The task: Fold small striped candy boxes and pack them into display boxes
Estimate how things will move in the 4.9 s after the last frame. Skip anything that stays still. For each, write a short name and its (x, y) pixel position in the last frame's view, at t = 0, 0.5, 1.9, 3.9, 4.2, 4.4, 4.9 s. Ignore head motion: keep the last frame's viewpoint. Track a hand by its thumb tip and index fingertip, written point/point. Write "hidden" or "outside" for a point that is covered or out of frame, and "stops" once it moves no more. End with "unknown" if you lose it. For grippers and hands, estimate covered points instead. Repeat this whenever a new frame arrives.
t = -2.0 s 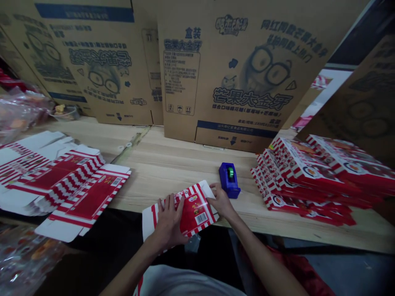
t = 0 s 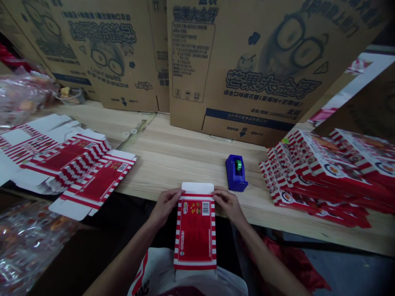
red-and-white striped candy box: (196, 229) (196, 231) (193, 235) (122, 168) (105, 177) stops
left hand: (183, 194)/(186, 195) (188, 195)/(185, 196) (185, 199)/(185, 197) (78, 185)/(77, 184) (79, 200)/(58, 206) (49, 240)/(37, 244) outside
right hand: (213, 196)/(211, 195) (212, 197)/(207, 195) (244, 185)/(244, 182) (189, 186)/(188, 186) (170, 203)/(171, 202) (141, 232)/(144, 232) outside

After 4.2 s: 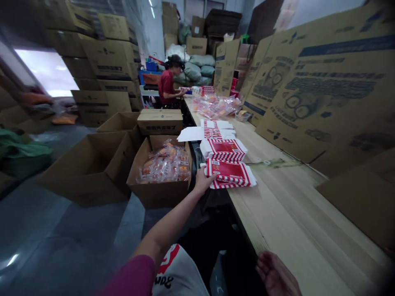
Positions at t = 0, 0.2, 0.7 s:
left hand: (215, 173)/(206, 166) (193, 176)/(189, 172) (152, 173)/(146, 172)
right hand: (271, 256)/(266, 253) (232, 237)/(229, 238) (166, 169)/(171, 168)

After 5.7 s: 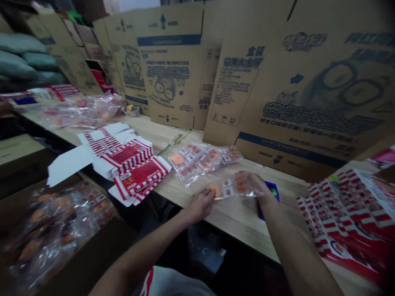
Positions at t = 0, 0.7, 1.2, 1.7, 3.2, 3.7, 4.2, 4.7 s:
red-and-white striped candy box: (141, 176) (139, 176) (176, 208) (193, 210) (220, 242) (222, 266) (219, 268) (219, 263)
clear candy packet: (231, 187) (229, 198) (252, 210) (243, 233) hidden hidden hidden hidden
left hand: (212, 202)/(216, 196) (152, 186)/(143, 163) (175, 230)/(184, 193) (194, 231)/(208, 199) (210, 221)/(205, 198) (216, 228)/(212, 231) (212, 226)/(211, 231) (213, 224)/(212, 226)

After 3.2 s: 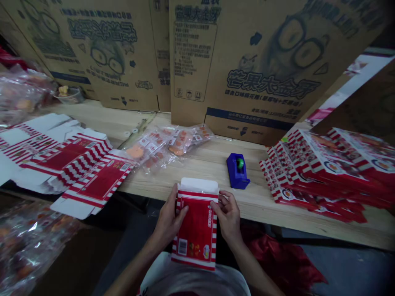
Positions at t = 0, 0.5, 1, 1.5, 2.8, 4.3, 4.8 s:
red-and-white striped candy box: (196, 225) (200, 246) (197, 251) (196, 247) (201, 247) (356, 136) (337, 146)
left hand: (186, 206)/(179, 185) (192, 211)/(189, 215) (188, 211)/(188, 216) (188, 210)/(187, 212) (196, 209)/(192, 205) unknown
right hand: (211, 202)/(218, 194) (217, 211)/(216, 213) (211, 213)/(209, 212) (210, 207)/(211, 211) (245, 186)/(241, 190) (375, 173)/(383, 172) unknown

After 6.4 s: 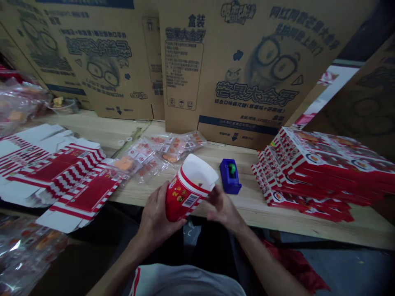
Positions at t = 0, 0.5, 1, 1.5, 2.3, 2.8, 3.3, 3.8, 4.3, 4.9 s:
red-and-white striped candy box: (185, 193) (188, 210) (190, 223) (190, 240) (191, 243) (190, 250) (191, 249) (192, 253) (194, 247) (169, 230)
left hand: (182, 216)/(171, 182) (176, 201)/(177, 201) (175, 201)/(174, 185) (178, 201)/(180, 199) (183, 202)/(182, 200) (182, 212)/(181, 210) (183, 208)/(182, 209) (183, 212)/(185, 212) (187, 208)/(185, 203) (183, 189)/(181, 186)
right hand: (205, 211)/(205, 183) (202, 200)/(202, 201) (201, 207)/(200, 206) (206, 203)/(203, 197) (208, 207)/(202, 195) (204, 211)/(202, 209) (205, 207)/(206, 210) (207, 215)/(206, 213) (237, 178)/(237, 181) (237, 190)/(233, 193)

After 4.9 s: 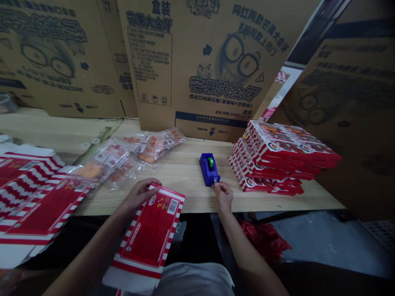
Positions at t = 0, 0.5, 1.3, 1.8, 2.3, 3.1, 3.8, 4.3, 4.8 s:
red-and-white striped candy box: (150, 234) (149, 248) (153, 212) (156, 204) (155, 202) (135, 211) (143, 208) (173, 235) (174, 249)
clear candy packet: (102, 163) (102, 163) (102, 163) (99, 162) (97, 167) (186, 193) hidden hidden hidden
left hand: (161, 189)/(160, 186) (174, 202)/(174, 201) (124, 201)/(118, 198) (166, 223)/(158, 186) (161, 224)/(159, 185) (144, 226)/(143, 191) (158, 222)/(148, 189) (157, 216)/(155, 198) (161, 213)/(156, 209)
right hand: (216, 182)/(213, 186) (177, 209)/(183, 211) (169, 199)/(166, 195) (110, 162)/(113, 161) (93, 151)/(81, 148) (170, 188)/(159, 189) (170, 199)/(175, 189) (187, 206)/(190, 194) (187, 208)/(187, 200)

